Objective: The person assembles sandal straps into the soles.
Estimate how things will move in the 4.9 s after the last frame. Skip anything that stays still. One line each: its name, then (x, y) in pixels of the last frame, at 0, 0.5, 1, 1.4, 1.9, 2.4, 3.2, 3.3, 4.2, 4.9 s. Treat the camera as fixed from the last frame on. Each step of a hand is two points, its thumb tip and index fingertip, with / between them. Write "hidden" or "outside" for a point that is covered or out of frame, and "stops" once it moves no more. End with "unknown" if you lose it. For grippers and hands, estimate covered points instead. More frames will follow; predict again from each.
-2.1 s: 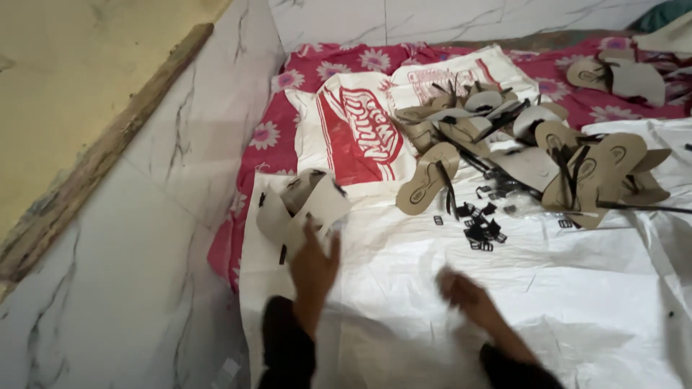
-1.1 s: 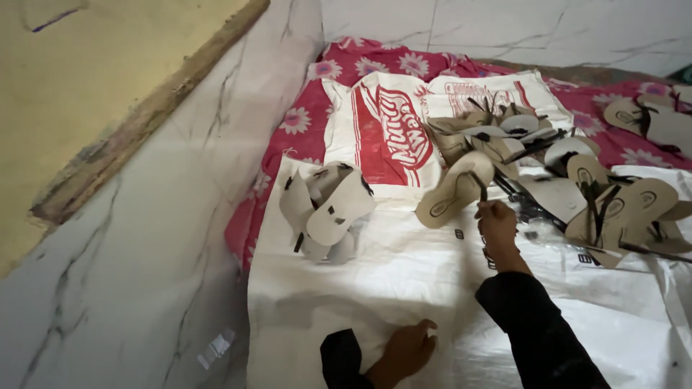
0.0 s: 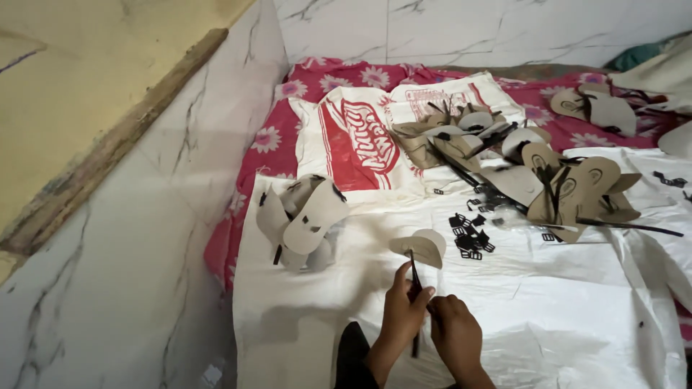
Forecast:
tan sandal with grey underside and black straps: (418, 250) (440, 297) (429, 295) (431, 293) (426, 292) (419, 288) (410, 302) (413, 298) (409, 300) (411, 303)
left hand: (429, 287)/(411, 261) (401, 306)/(409, 280) (416, 309)/(412, 302) (408, 314)/(414, 314) (400, 306)/(413, 309) (411, 317)/(416, 317) (407, 328)/(399, 305) (407, 328)/(402, 305) (404, 317)/(403, 306) (407, 320)/(404, 303)
right hand: (434, 312)/(433, 302) (487, 283)/(477, 266) (443, 300)/(432, 294) (445, 307)/(445, 302) (450, 304)/(445, 304) (435, 309)/(431, 313) (428, 322)/(426, 316) (423, 326)/(423, 321) (426, 318)/(426, 305) (425, 309)/(423, 307)

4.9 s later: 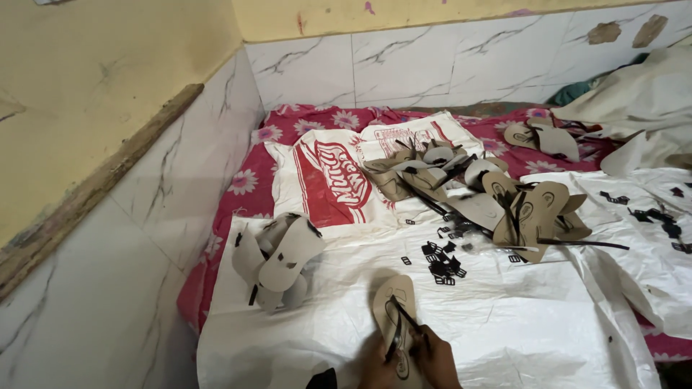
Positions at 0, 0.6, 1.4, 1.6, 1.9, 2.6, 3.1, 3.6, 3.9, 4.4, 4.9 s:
tan sandal with grey underside and black straps: (399, 327) (404, 325) (406, 325) (406, 326) (407, 328) (396, 326) (389, 320) (386, 316) (379, 312) (386, 312) (352, 293)
left hand: (398, 349)/(394, 332) (397, 353)/(393, 331) (410, 356)/(397, 334) (411, 362)/(406, 336) (398, 343)/(404, 347) (395, 351)/(398, 351) (395, 344)/(401, 343) (398, 344)/(400, 340) (396, 341)/(398, 337) (399, 339)/(400, 341) (373, 321)/(369, 330)
right hand: (414, 334)/(413, 333) (409, 346)/(410, 341) (408, 362)/(401, 345) (403, 363)/(397, 354) (406, 357)/(403, 351) (404, 350)/(407, 345) (404, 348)/(406, 340) (411, 344)/(411, 332) (406, 344)/(405, 330) stops

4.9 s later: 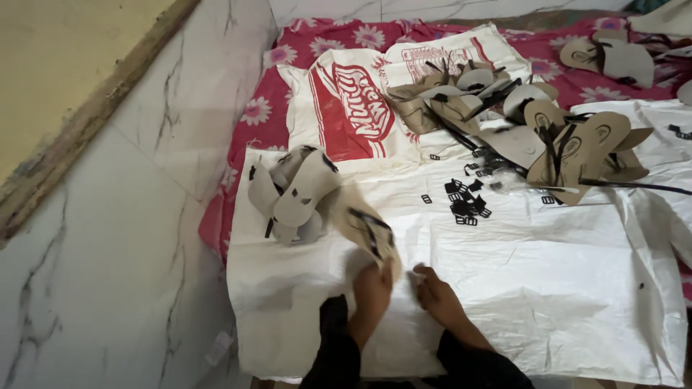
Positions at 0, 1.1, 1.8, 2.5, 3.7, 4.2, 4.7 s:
tan sandal with grey underside and black straps: (367, 230) (303, 184) (297, 182) stops
tan sandal with grey underside and black straps: (560, 159) (560, 159) (417, 254) (387, 256) (415, 266) (408, 266) (414, 268)
left hand: (387, 259)/(383, 267) (317, 231)/(289, 200) (415, 283)/(403, 258) (401, 268)/(401, 263) (412, 276)/(412, 268) (406, 275)/(402, 261) (410, 278)/(408, 270)
right hand: (419, 284)/(415, 270) (499, 222)/(509, 211) (410, 283)/(412, 269) (406, 284)/(409, 264) (443, 270)/(445, 266) (440, 272)/(442, 269) (439, 272)/(440, 272)

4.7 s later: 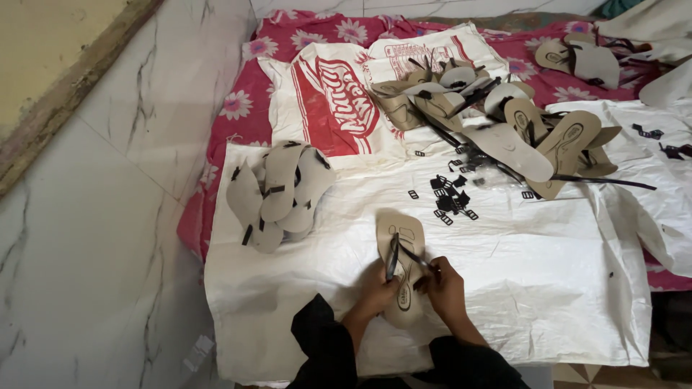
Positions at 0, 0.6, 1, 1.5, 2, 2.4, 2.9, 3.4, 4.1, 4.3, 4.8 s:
tan sandal with grey underside and black straps: (402, 267) (404, 268) (399, 264) (404, 261) (396, 256) (401, 249) (401, 259) (400, 256) (402, 258) (404, 259) (391, 253)
left hand: (397, 277)/(395, 269) (396, 276)/(390, 263) (392, 273)/(389, 269) (396, 270)/(392, 263) (388, 261)/(393, 263) (394, 265)/(397, 267) (400, 286)/(405, 283) (415, 286)/(412, 282) (405, 276)/(403, 281) (407, 276)/(404, 279) (397, 272)/(399, 267)
right hand: (426, 270)/(427, 270) (410, 283)/(415, 279) (407, 281)/(414, 275) (407, 287)/(409, 276) (389, 300)/(391, 293) (406, 285)/(407, 280) (408, 284)/(414, 278) (410, 286)/(412, 283) (417, 283)/(407, 271) (415, 286)/(407, 279) (429, 269)/(420, 267)

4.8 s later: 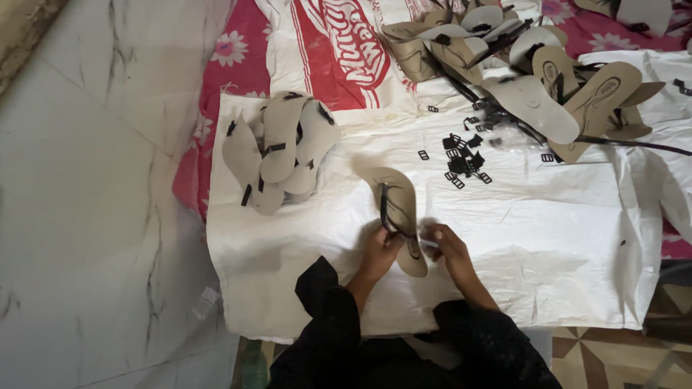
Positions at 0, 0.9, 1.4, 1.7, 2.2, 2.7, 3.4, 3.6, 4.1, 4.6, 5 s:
tan sandal with grey underside and black straps: (398, 217) (253, 145) stops
tan sandal with grey underside and black straps: (535, 108) (535, 108) (535, 108) (533, 103) (563, 94) (431, 262) (404, 237) (397, 237) (390, 245) (411, 251) (411, 242)
left hand: (402, 237)/(405, 231) (279, 155)/(276, 152) (415, 272)/(420, 257) (405, 261)/(407, 250) (406, 260)/(408, 250) (358, 218)/(401, 223) (352, 219)/(387, 214) (379, 237)/(370, 206) (385, 239)/(372, 213) (387, 251)/(388, 226) (393, 250)/(393, 223)
right hand: (436, 234)/(427, 232) (448, 229)/(435, 233) (525, 165)/(540, 152) (540, 133)/(562, 110) (581, 117)/(578, 115) (464, 240)/(451, 233) (431, 251)/(431, 251) (411, 260)/(413, 250) (392, 274)/(397, 251) (432, 242)/(427, 232) (432, 238)/(423, 242)

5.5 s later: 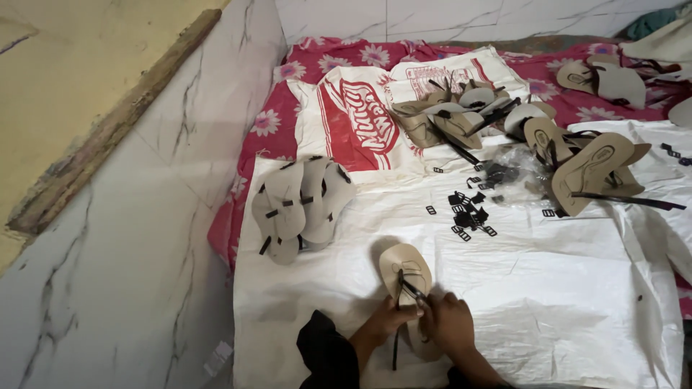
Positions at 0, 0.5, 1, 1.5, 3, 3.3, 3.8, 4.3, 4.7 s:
tan sandal with grey underside and black straps: (412, 297) (414, 305) (410, 305) (403, 306) (402, 302) (407, 305) (393, 282) (396, 272) (411, 266)
left hand: (420, 312)/(418, 292) (410, 305)/(413, 299) (403, 299)/(402, 300) (398, 299)/(399, 290) (400, 295)/(400, 290) (406, 301)/(404, 301) (396, 288)/(399, 287) (390, 281)/(397, 281) (405, 293)/(410, 298)
right hand: (427, 303)/(425, 297) (438, 296)/(434, 274) (430, 303)/(431, 299) (423, 310)/(424, 307) (414, 313)/(415, 307) (420, 310)/(424, 306) (402, 317)/(403, 300) (402, 322)/(402, 321) (408, 310)/(414, 310)

